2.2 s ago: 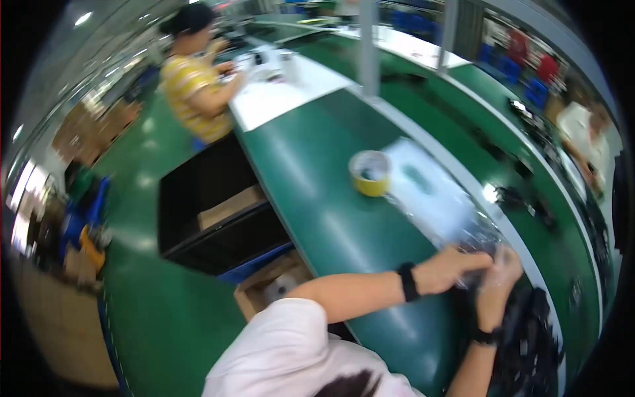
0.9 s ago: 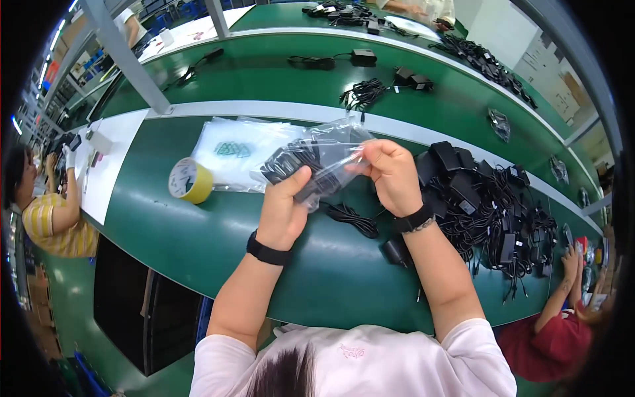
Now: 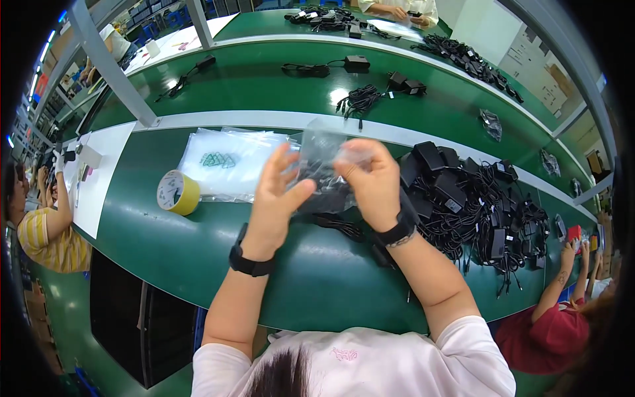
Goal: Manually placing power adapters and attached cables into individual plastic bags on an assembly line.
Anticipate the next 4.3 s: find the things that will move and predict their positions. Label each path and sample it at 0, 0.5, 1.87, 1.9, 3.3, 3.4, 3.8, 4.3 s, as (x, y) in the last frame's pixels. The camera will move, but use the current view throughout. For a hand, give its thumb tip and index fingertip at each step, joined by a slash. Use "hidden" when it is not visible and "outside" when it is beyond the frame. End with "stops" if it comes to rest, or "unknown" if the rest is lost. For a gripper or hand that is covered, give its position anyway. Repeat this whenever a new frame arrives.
black power adapter in clear bag: (322, 179) (297, 178) (313, 192) (315, 192) (329, 73) (374, 88) stops
black power adapter with cable: (398, 81) (398, 81) (398, 81) (398, 81) hidden hidden (433, 94) (344, 79)
left hand: (311, 179)/(289, 147) (291, 179)/(287, 195) (310, 194)/(305, 200) (312, 196)/(307, 201) (248, 184)/(245, 173) (248, 182)/(245, 172) (260, 178)/(261, 170) (300, 177)/(325, 166)
right hand: (335, 165)/(341, 147) (328, 165)/(333, 145) (328, 179)/(311, 171) (327, 175)/(311, 175) (329, 76)/(332, 72) (371, 68)/(375, 68) (434, 87)/(438, 92) (430, 53)/(421, 26)

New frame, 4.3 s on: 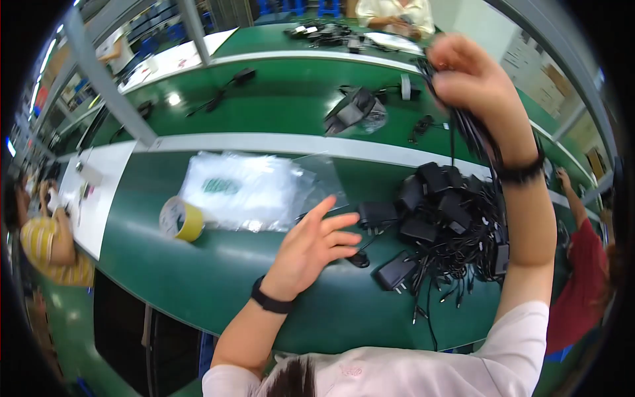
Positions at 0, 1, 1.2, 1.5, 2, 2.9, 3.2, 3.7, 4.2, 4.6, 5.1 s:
black power adapter with cable: (352, 107) (318, 243) (289, 216) (265, 189) (339, 233) (347, 241) (326, 233) (323, 257) (327, 241) (337, 237) (418, 187)
left hand: (309, 211)/(333, 197) (268, 262)/(323, 191) (251, 260)/(290, 182) (266, 195)/(273, 176) (359, 238)/(333, 227) (350, 251)/(331, 200) (332, 243)/(322, 198) (347, 263)/(337, 226) (351, 251)/(338, 211) (356, 251)/(352, 202) (249, 201)/(234, 194)
right hand: (443, 83)/(434, 53) (429, 173)/(415, 147) (398, 212)/(381, 178) (375, 236)/(359, 207) (360, 233)/(358, 207) (351, 258)/(352, 208) (346, 257)/(338, 224) (361, 218)/(334, 231) (356, 232)/(342, 211) (347, 260)/(362, 213) (439, 199)/(435, 162)

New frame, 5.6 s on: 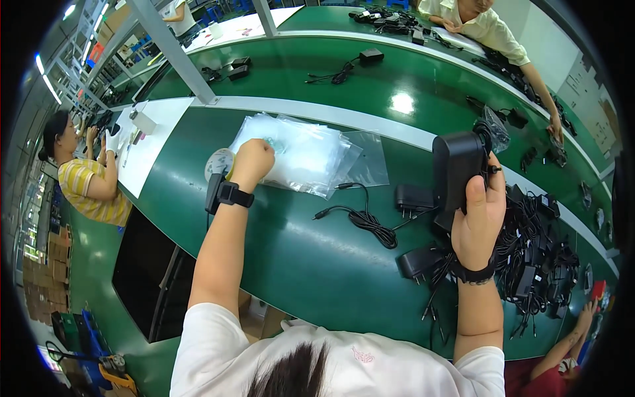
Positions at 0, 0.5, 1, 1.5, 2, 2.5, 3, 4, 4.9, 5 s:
black power adapter with cable: (460, 177) (419, 172) (423, 185) (412, 201) (388, 210) (383, 146) (351, 110) (344, 164) (343, 182) (352, 175)
clear plastic bag: (293, 152) (382, 172) (380, 180) (391, 189) (374, 172) (370, 114) (338, 103) (356, 172) (359, 188) (369, 185)
left hand: (272, 147)/(267, 152) (396, 212)/(374, 209) (390, 218)/(370, 215) (385, 199)/(366, 201) (381, 189)/(376, 195) (397, 191)/(384, 192) (396, 198)/(379, 197) (338, 168)/(347, 158) (358, 186)/(362, 168) (360, 185)/(365, 167)
right hand: (481, 176)/(479, 147) (444, 169)/(420, 166) (451, 182)/(426, 175) (418, 213)/(443, 183) (384, 226)/(388, 197) (398, 165)/(407, 135) (365, 148)/(389, 97) (359, 181)/(378, 153) (359, 202)/(365, 168) (358, 203)/(366, 162)

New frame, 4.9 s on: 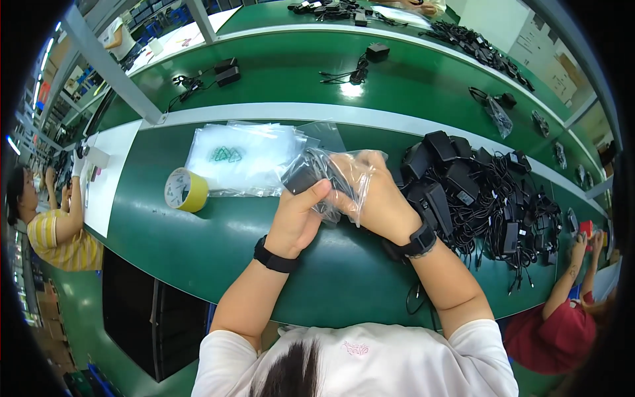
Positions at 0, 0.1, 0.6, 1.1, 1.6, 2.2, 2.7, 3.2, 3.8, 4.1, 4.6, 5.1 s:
black power adapter with cable: (312, 179) (320, 170) (289, 171) (302, 179) (324, 180) (336, 196) (390, 117) (467, 93) stops
clear plastic bag: (329, 182) (340, 177) (318, 156) (335, 155) (349, 155) (338, 176) (388, 113) (467, 93) stops
black power adapter with cable: (377, 52) (377, 52) (377, 52) (377, 52) (377, 52) (377, 52) (377, 52) (377, 52) (416, 22) (253, 158) (264, 173) (297, 179)
left hand: (328, 179)/(328, 160) (330, 178)/(331, 158) (296, 173)/(294, 147) (313, 183)/(308, 151) (339, 190)/(307, 146) (321, 182)/(319, 185) (295, 165)/(296, 156) (248, 175)/(248, 169) (259, 164)/(268, 158) (247, 155)/(282, 147) (308, 173)/(269, 143) (328, 188)/(293, 152)
right hand: (332, 196)/(331, 159) (330, 197)/(331, 153) (394, 136)/(415, 95) (404, 123)/(414, 101) (355, 160)/(340, 154) (354, 166)/(333, 170) (410, 110)/(398, 100) (438, 104)/(427, 83) (370, 45)/(375, 47) (369, 171)/(361, 165) (358, 200)/(345, 155) (346, 181)/(329, 158)

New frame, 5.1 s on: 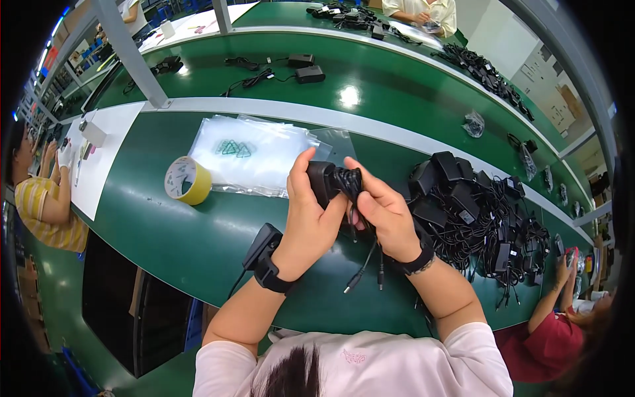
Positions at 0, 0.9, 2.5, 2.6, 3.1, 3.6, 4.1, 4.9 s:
black power adapter with cable: (325, 183) (309, 193) (436, 141) (437, 142) (391, 167) (399, 168) (384, 185) (366, 174)
clear plastic bag: hidden hidden (260, 155) (259, 154) (326, 179) (336, 182) (349, 180) (339, 142)
left hand: (340, 195)/(308, 155) (335, 201)/(279, 192) (247, 159)/(232, 167) (245, 156)/(230, 166) (359, 211)/(335, 215) (355, 211)/(341, 214) (345, 204)/(336, 198) (351, 200)/(345, 191)
right hand: (365, 190)/(345, 165) (354, 200)/(326, 207) (428, 148)/(419, 135) (429, 148)/(419, 136) (393, 170)/(379, 167) (405, 172)/(388, 168) (384, 202)/(402, 158) (365, 177)/(364, 152)

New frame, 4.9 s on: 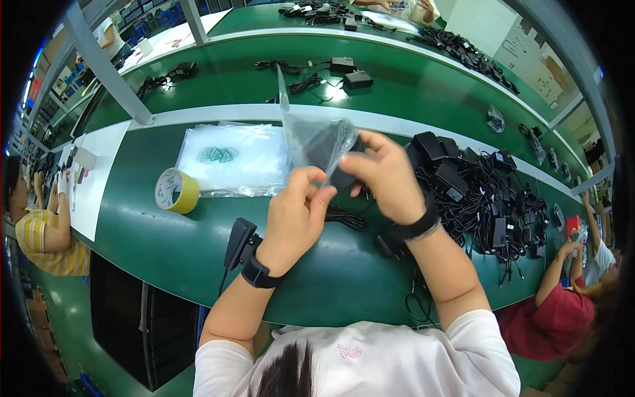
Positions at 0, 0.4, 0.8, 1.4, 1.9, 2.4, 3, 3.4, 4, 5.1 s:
black power adapter with cable: (332, 159) (290, 162) (309, 121) (298, 158) (296, 177) (282, 169) (285, 173) (322, 178) (326, 193) (476, 111)
clear plastic bag: (313, 134) (297, 157) (318, 102) (319, 162) (306, 172) (296, 165) (315, 156) (336, 160) (323, 186) (476, 111)
black power adapter with cable: (357, 79) (357, 79) (357, 79) (357, 79) (357, 79) (357, 79) (357, 79) (357, 79) (357, 79) (434, 89)
left hand: (331, 189)/(324, 181) (352, 194)/(361, 192) (361, 188)/(359, 177) (299, 164)/(309, 151) (316, 179)/(320, 160) (296, 166)/(299, 151) (297, 174)/(301, 155) (325, 180)/(304, 142) (303, 175)/(301, 170) (275, 168)/(273, 167)
right hand: (341, 165)/(340, 141) (318, 171)/(318, 129) (323, 140)/(344, 89) (310, 167)/(311, 134) (335, 164)/(328, 147) (339, 160)/(328, 138) (396, 134)/(402, 102) (347, 165)/(341, 157) (352, 170)/(336, 161) (422, 94)/(430, 95)

